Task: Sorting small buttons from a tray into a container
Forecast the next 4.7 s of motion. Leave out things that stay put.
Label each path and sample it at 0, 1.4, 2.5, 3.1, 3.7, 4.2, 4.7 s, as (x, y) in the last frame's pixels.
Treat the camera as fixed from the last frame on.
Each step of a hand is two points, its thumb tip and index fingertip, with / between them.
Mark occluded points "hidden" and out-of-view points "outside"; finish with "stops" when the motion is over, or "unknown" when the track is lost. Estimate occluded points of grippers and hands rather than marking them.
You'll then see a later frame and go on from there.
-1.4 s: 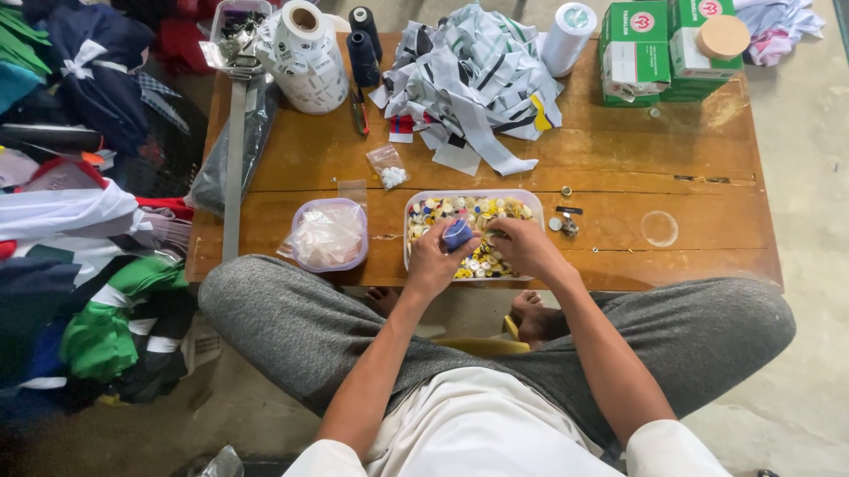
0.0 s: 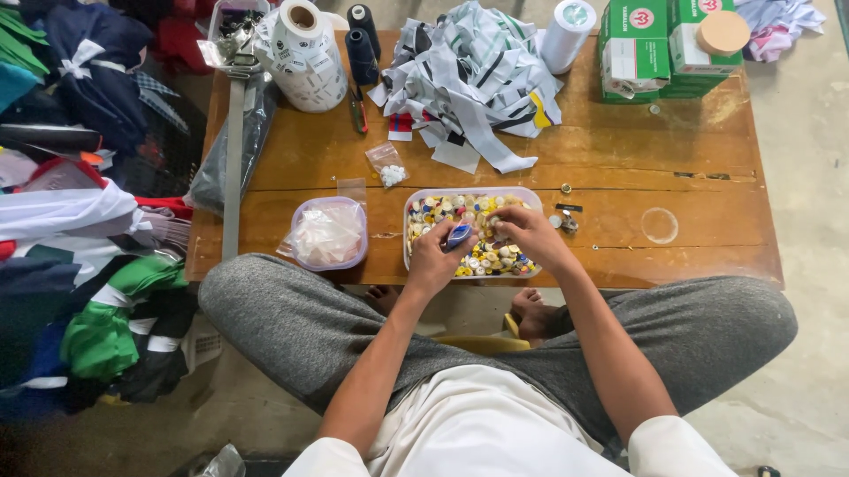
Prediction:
small plastic bag of blue buttons: (456, 237) (451, 231) (437, 225) (445, 229) (472, 245) (462, 238) (463, 238)
green button: hidden (501, 200) (487, 231) (487, 231) hidden hidden hidden
left hand: (481, 238)/(472, 231) (472, 224)/(465, 220) (462, 217)/(449, 213) (468, 224)/(461, 223) (494, 253)/(481, 239) (490, 242)/(477, 227) (485, 245)/(476, 232)
right hand: (495, 223)/(488, 210) (510, 200)/(495, 189) (487, 220)/(481, 206) (485, 219)/(485, 211) (483, 235)/(483, 226) (482, 237)/(475, 227) (480, 239)/(475, 225)

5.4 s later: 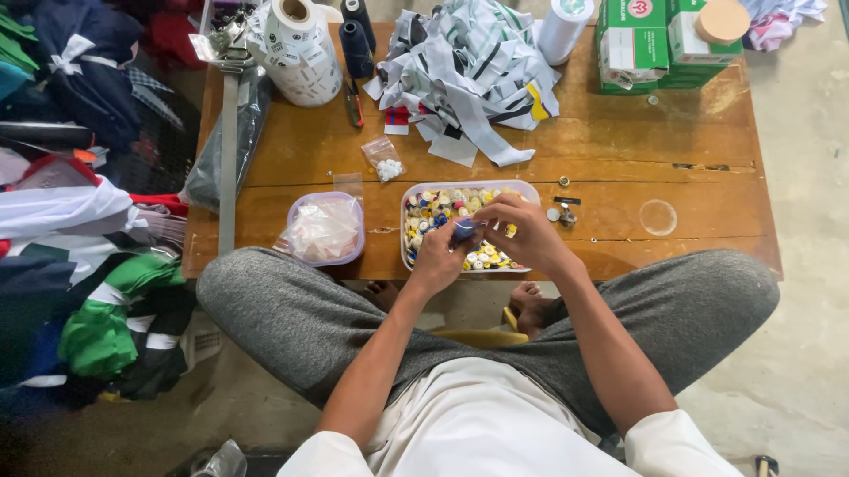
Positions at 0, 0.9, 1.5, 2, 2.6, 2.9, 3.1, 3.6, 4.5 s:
left hand: (482, 241)/(480, 228) (480, 235)/(480, 229) (489, 245)/(475, 234) (498, 260)/(486, 246) (485, 241)/(475, 235) (487, 253)/(478, 244) (491, 253)/(478, 245) (486, 244)/(475, 235) (489, 240)/(482, 227)

